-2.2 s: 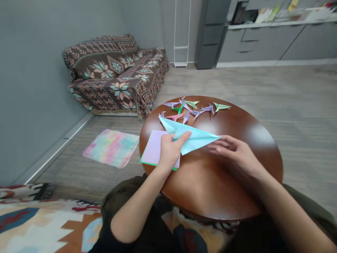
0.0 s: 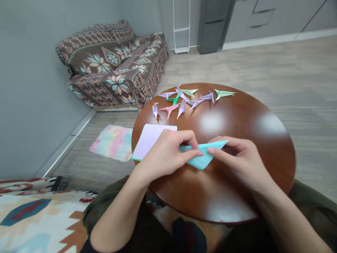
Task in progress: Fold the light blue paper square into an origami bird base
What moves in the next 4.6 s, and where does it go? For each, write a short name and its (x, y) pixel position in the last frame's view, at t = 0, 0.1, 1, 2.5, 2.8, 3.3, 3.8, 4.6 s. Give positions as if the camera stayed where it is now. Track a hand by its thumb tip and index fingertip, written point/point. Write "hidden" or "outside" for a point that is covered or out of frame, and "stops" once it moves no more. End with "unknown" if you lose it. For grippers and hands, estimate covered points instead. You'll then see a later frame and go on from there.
left hand: (205, 154)/(196, 155) (206, 151)/(197, 153) (204, 151)/(206, 152) (199, 152)/(201, 153) (200, 152)/(201, 152) (203, 151)/(202, 152) stops
right hand: (205, 150)/(205, 152) (207, 149)/(208, 152) (207, 152)/(209, 158) (220, 138)/(218, 140) (211, 146)/(213, 150) (212, 147)/(213, 148) (211, 146)/(212, 149) (215, 143)/(216, 149)

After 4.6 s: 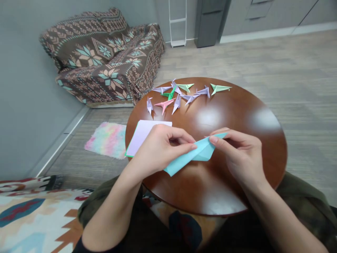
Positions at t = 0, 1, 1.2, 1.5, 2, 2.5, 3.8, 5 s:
light blue origami paper: (196, 153) (195, 154) (195, 152) (196, 151) (198, 153) (201, 161) (199, 162) (202, 166)
left hand: (198, 148)/(198, 149) (198, 150)/(197, 152) (197, 148)/(195, 149) (202, 147)/(199, 147) (202, 148)/(201, 147) (205, 156)/(203, 155) (208, 137)/(199, 144) (199, 134)/(196, 139)
right hand: (209, 139)/(210, 144) (221, 130)/(214, 143) (224, 128)/(214, 139) (203, 145)/(202, 144) (202, 148)/(202, 149) (204, 144)/(205, 148) (196, 156)/(197, 153) (197, 154)/(199, 158)

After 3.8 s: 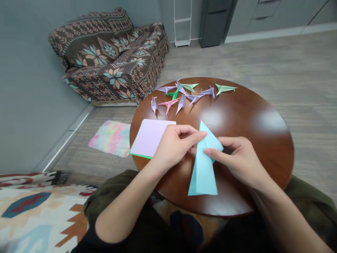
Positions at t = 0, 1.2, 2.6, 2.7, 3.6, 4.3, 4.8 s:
light blue origami paper: (204, 162) (207, 165) (204, 157) (200, 161) (199, 108) (200, 127) (202, 129)
left hand: (214, 137)/(204, 144) (205, 133)/(202, 138) (202, 148)/(208, 148) (200, 154)/(207, 156) (215, 135)/(208, 139) (211, 133)/(203, 134) (213, 136)/(206, 135)
right hand: (201, 155)/(201, 152) (201, 153)/(204, 158) (209, 150)/(213, 157) (207, 158)/(211, 163) (213, 139)/(213, 146) (205, 145)/(206, 150) (205, 144)/(205, 146)

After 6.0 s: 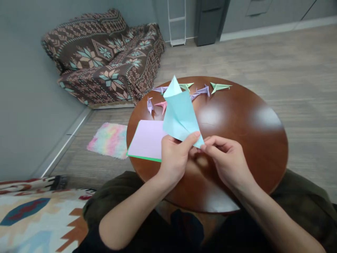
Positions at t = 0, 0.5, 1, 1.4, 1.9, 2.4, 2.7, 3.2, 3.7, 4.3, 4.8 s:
light blue origami paper: (181, 116) (171, 113) (186, 119) (183, 118) (185, 112) (201, 120) (210, 133) (211, 129) (197, 116) (208, 129) (200, 137)
left hand: (202, 133)/(194, 139) (192, 124)/(180, 132) (202, 132)/(191, 138) (193, 131)/(184, 137) (205, 134)/(197, 129) (192, 128)/(185, 116) (195, 131)/(195, 120) (189, 130)/(184, 133) (184, 125)/(176, 125) (194, 128)/(198, 126) (183, 123)/(192, 128)
right hand: (199, 147)/(201, 151) (203, 142)/(200, 146) (199, 143)/(201, 146) (198, 144)/(202, 149) (205, 142)/(205, 148) (223, 134)/(224, 127) (214, 134)/(219, 120) (220, 130)/(231, 104) (211, 141)/(204, 121) (201, 148)/(188, 143) (203, 144)/(202, 148)

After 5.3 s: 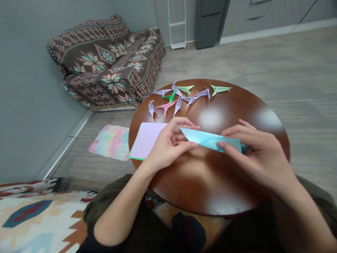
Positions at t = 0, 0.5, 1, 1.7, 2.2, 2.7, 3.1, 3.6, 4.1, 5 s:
light blue origami paper: (212, 141) (212, 150) (221, 155) (223, 154) (220, 155) (220, 156) (220, 154) (223, 154) (221, 154) (219, 160)
left hand: (201, 147)/(192, 128) (203, 152)/(200, 154) (196, 144)/(192, 145) (200, 149)/(192, 149) (216, 154)/(209, 148) (212, 151)/(207, 146) (206, 140)/(202, 142) (205, 145)/(198, 140) (212, 151)/(205, 141) (207, 145)/(201, 148)
right hand: (219, 145)/(221, 150) (221, 155)/(214, 155) (219, 160)/(218, 166) (222, 158)/(219, 164) (215, 155)/(217, 160) (214, 152)/(221, 160) (217, 149)/(224, 149) (220, 149)/(226, 147) (220, 149)/(222, 149) (211, 152)/(213, 162)

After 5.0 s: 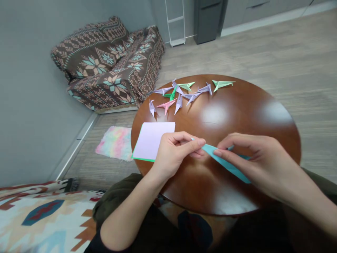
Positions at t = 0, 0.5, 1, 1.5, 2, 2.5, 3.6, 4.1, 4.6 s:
light blue origami paper: (222, 159) (223, 161) (221, 162) (221, 162) (222, 163) (221, 165) (222, 169) (222, 165) (223, 166)
left hand: (209, 143)/(203, 146) (216, 153)/(210, 149) (214, 151)/(209, 146) (207, 141)/(202, 145) (189, 126)/(189, 132) (208, 151)/(202, 141) (206, 156)/(201, 146) (202, 148)/(194, 138) (181, 125)/(173, 122)
right hand: (214, 151)/(217, 160) (214, 150)/(215, 160) (212, 153)/(214, 163) (212, 154)/(215, 164) (211, 157)/(219, 166) (210, 160)/(217, 169) (212, 159)/(216, 169) (210, 158)/(219, 167) (212, 158)/(220, 168)

